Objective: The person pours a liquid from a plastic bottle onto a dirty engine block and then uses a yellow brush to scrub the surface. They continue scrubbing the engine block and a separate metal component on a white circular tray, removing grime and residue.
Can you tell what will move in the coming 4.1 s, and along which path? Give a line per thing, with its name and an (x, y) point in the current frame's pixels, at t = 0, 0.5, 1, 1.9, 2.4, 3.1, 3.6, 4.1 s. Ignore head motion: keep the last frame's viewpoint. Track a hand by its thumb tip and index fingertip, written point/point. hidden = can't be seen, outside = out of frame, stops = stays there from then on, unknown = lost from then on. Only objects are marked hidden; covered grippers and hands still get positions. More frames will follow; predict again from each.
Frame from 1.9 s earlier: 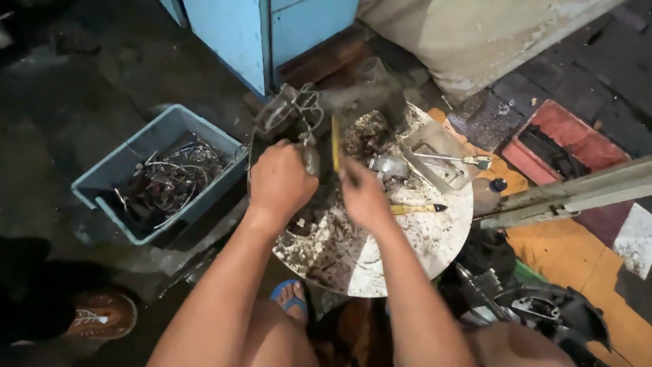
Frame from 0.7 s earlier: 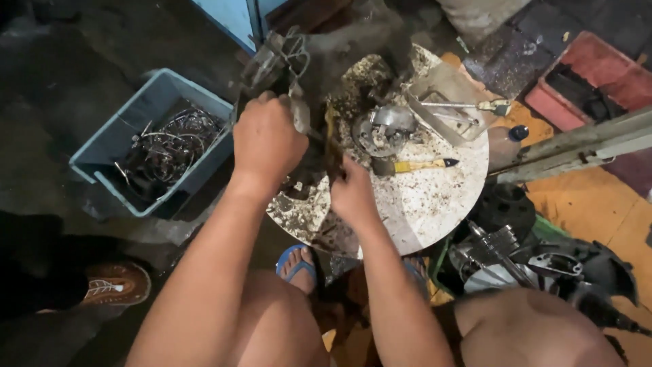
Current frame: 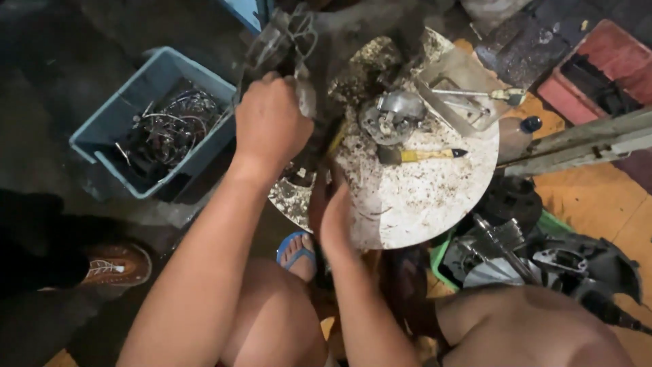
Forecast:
yellow scrub brush: (327, 163) (344, 136) (325, 168) (342, 136) (317, 177) (318, 172) (294, 182) (306, 159)
right hand: (322, 161)/(323, 154) (335, 150)/(335, 147) (318, 202)/(322, 184) (328, 161)/(325, 162) (297, 197)/(305, 198) (336, 193)/(323, 182) (287, 198)/(299, 175) (297, 176)/(311, 151)

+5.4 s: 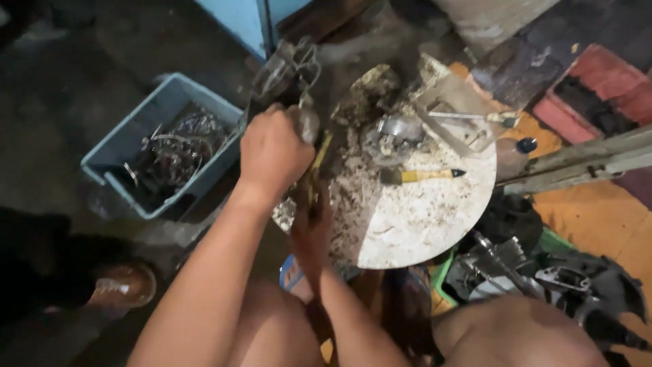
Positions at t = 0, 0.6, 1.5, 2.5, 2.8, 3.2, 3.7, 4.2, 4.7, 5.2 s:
yellow scrub brush: (314, 173) (326, 152) (338, 163) (352, 159) (337, 175) (336, 175) (339, 169) (335, 165) (308, 182) (318, 200)
right hand: (304, 190)/(309, 170) (316, 190)/(327, 164) (326, 170)/(319, 149) (343, 193)/(348, 160) (335, 205)/(340, 191) (331, 196)/(333, 175) (336, 196)/(336, 178) (331, 188)/(338, 173) (299, 209)/(303, 188) (311, 226)/(316, 205)

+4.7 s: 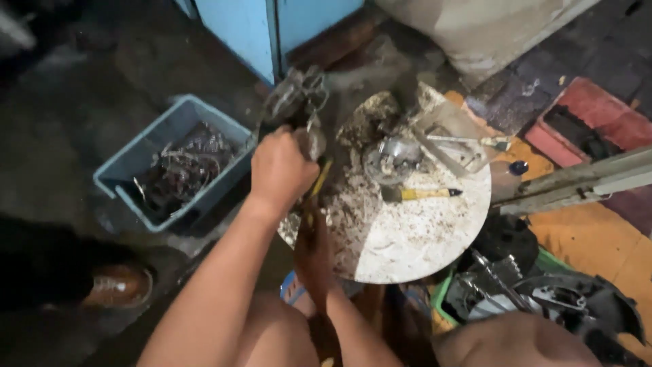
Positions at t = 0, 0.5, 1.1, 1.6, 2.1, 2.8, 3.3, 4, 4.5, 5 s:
yellow scrub brush: (313, 198) (323, 215) (326, 210) (342, 182) (349, 170) (345, 145) (339, 161) (361, 99) (347, 136) (356, 119)
right hand: (303, 224)/(308, 204) (316, 240)/(321, 220) (323, 236)/(327, 221) (332, 201)/(337, 188) (342, 191)/(345, 170) (340, 161)/(341, 145) (340, 186)/(336, 169) (363, 136)/(364, 100) (356, 176)/(347, 143) (365, 149)/(357, 123)

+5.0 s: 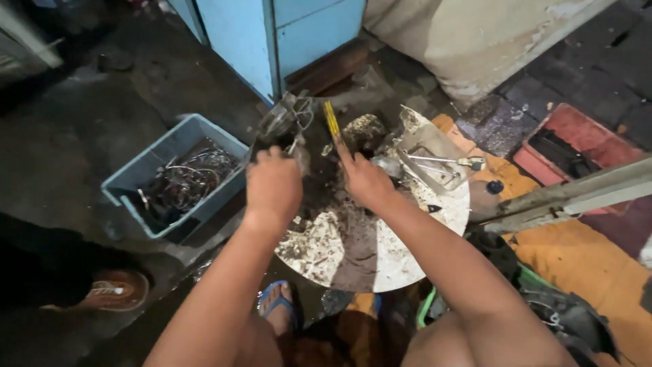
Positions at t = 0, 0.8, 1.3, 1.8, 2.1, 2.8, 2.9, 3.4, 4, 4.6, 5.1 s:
yellow scrub brush: (338, 141) (349, 146) (335, 150) (336, 144) (335, 118) (336, 126) (343, 134) (330, 145) (332, 166) (347, 164) (345, 192)
left hand: (299, 175)/(286, 173) (279, 184)/(272, 184) (289, 185)/(280, 184) (286, 181)/(279, 184) (285, 179)/(277, 184) (277, 182)/(275, 190) (279, 182)/(276, 190) (284, 182)/(278, 187) stops
right hand: (346, 168)/(340, 144) (353, 169)/(348, 143) (350, 194)/(338, 155) (337, 178)/(336, 154) (338, 153)/(334, 126) (341, 154)/(333, 133) (341, 161)/(336, 141) (336, 172)/(332, 154) (336, 190)/(330, 173) (356, 180)/(348, 165) (361, 217)/(349, 203)

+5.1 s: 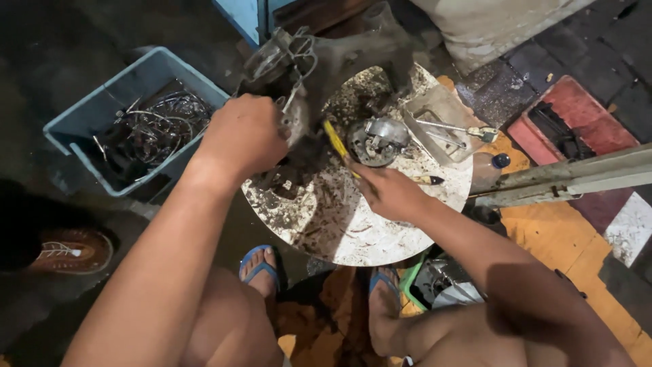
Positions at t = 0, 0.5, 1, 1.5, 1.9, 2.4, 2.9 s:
yellow scrub brush: (345, 157) (323, 176) (359, 149) (354, 142) (352, 156) (333, 156) (315, 195)
left hand: (278, 145)/(267, 144) (278, 148)/(264, 146) (280, 138)/(267, 145) stops
right hand: (361, 187)/(348, 170) (333, 166)/(326, 143) (350, 139)/(342, 126) (342, 128)/(332, 118) (345, 153)/(339, 136) (319, 201)/(315, 171) (308, 225)/(304, 206)

